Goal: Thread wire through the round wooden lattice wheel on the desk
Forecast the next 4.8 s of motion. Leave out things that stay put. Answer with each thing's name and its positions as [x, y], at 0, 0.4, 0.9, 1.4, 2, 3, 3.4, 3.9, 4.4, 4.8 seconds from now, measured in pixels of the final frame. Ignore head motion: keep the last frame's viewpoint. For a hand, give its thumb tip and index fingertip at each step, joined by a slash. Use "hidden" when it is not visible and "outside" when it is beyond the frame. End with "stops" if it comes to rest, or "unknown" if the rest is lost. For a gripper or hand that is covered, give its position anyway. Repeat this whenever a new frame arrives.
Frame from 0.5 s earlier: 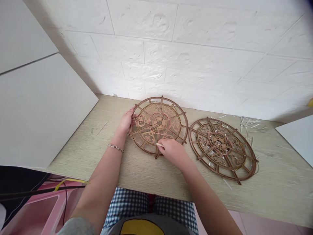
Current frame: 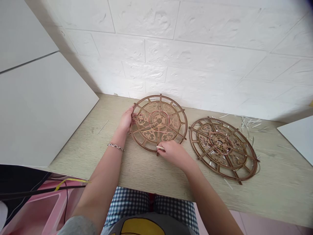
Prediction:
small pale wooden stick: [160, 148] [161, 148] [173, 134] [169, 135] [183, 131] [153, 119] [146, 117] [139, 128] [160, 113] [162, 112]
right hand: [161, 149]/[162, 155] [160, 150]/[160, 156] [168, 133]/[166, 134] [165, 134]/[163, 136] [179, 133]/[178, 135] [155, 122]/[155, 126] [148, 120]/[147, 124] [143, 128]/[144, 132] [159, 115]/[160, 116] [162, 113]/[162, 117]

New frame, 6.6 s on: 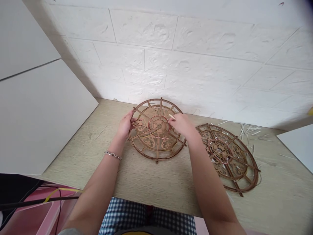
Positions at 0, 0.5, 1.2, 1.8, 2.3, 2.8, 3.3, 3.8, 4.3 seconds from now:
round wooden lattice wheel: [158, 128] [158, 127] [158, 127] [158, 128] [157, 128] [158, 128] [151, 134] [151, 134] [154, 129]
small pale wooden stick: [172, 117] [168, 122] [167, 124] [162, 128] [183, 121] [179, 120] hidden hidden hidden
right hand: [172, 120]/[171, 124] [168, 129]/[169, 128] [170, 131]/[169, 129] [167, 131]/[166, 131] [184, 126]/[182, 126] [175, 123]/[179, 128] [195, 126]/[193, 120] [184, 122]/[182, 121] [174, 119]/[174, 120]

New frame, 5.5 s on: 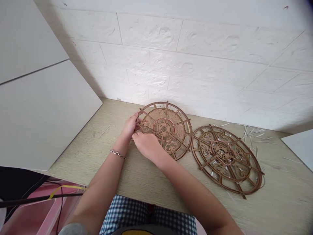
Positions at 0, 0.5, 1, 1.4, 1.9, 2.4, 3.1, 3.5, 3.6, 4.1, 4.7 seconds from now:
round wooden lattice wheel: [163, 131] [162, 130] [162, 129] [160, 128] [162, 129] [163, 129] [161, 129] [153, 123] [153, 123] [153, 124] [157, 128]
left hand: [138, 113]/[142, 112] [137, 112]/[141, 112] [136, 112]/[140, 112] [134, 112]/[139, 111] [136, 112]/[140, 112] [137, 113]/[142, 113] [136, 113]/[140, 111] [126, 110]/[132, 108] [127, 111]/[132, 109] [127, 110]/[133, 109] [130, 112]/[136, 110]
right hand: [139, 139]/[136, 140] [137, 135]/[136, 139] [163, 138]/[161, 141] [165, 149]/[162, 152] [153, 140]/[149, 138] [150, 143]/[145, 135] [155, 139]/[151, 139] [159, 152]/[157, 151] [157, 153]/[156, 153] [158, 153]/[156, 155] [202, 124]/[197, 129]

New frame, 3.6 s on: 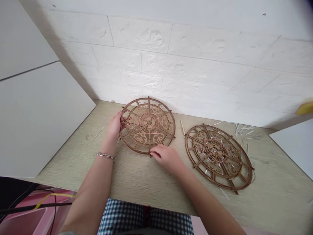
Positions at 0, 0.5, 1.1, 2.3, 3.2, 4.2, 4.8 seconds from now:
round wooden lattice wheel: [148, 124] [148, 125] [152, 129] [173, 116] [169, 114] [162, 114] [161, 115]
left hand: [121, 112]/[127, 110] [121, 112]/[127, 110] [124, 113]/[130, 111] [152, 145]/[162, 130] [151, 122]/[155, 120] [149, 127]/[151, 124] [147, 126]/[149, 123]
right hand: [152, 153]/[151, 154] [153, 154]/[151, 157] [195, 123]/[190, 129] [193, 126]/[189, 125] [187, 125]/[186, 127] [172, 135]/[172, 134] [164, 138]/[163, 140]

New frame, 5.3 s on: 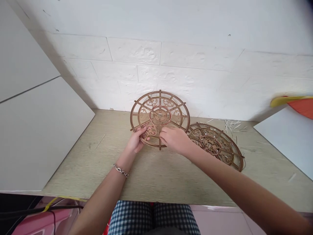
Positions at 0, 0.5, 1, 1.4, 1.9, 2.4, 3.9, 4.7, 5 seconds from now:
round wooden lattice wheel: [160, 118] [156, 116] [156, 115] [156, 116] [156, 117] [161, 120] [166, 127] [162, 124] [163, 130]
right hand: [161, 137]/[162, 140] [159, 135]/[159, 138] [157, 140]/[157, 142] [157, 145]/[156, 147] [156, 146]/[155, 148] [155, 151]/[154, 153] [153, 159]/[153, 161] [196, 149]/[195, 140] [190, 137]/[183, 136]

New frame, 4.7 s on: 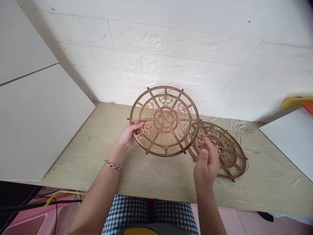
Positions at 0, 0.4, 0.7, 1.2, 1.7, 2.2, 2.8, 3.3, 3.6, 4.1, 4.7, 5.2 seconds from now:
round wooden lattice wheel: [165, 121] [166, 127] [167, 129] [183, 119] [182, 117] [175, 117] [166, 113] [165, 113] [164, 114] [165, 113] [163, 111] [165, 114]
left hand: [145, 124]/[146, 123] [145, 126]/[147, 125] [138, 117]/[149, 122] [132, 125]/[159, 126] [169, 139]/[167, 129] [164, 132]/[161, 128] [154, 127]/[152, 123] stops
right hand: [201, 149]/[200, 139] [194, 136]/[186, 135] [189, 137]/[185, 136] [202, 138]/[200, 137] [196, 138]/[194, 137] [193, 139]/[187, 136] [184, 140]/[183, 138] [161, 135]/[161, 138] [163, 135]/[162, 138] [163, 136]/[162, 139] [160, 143]/[159, 145] [158, 146]/[158, 148]

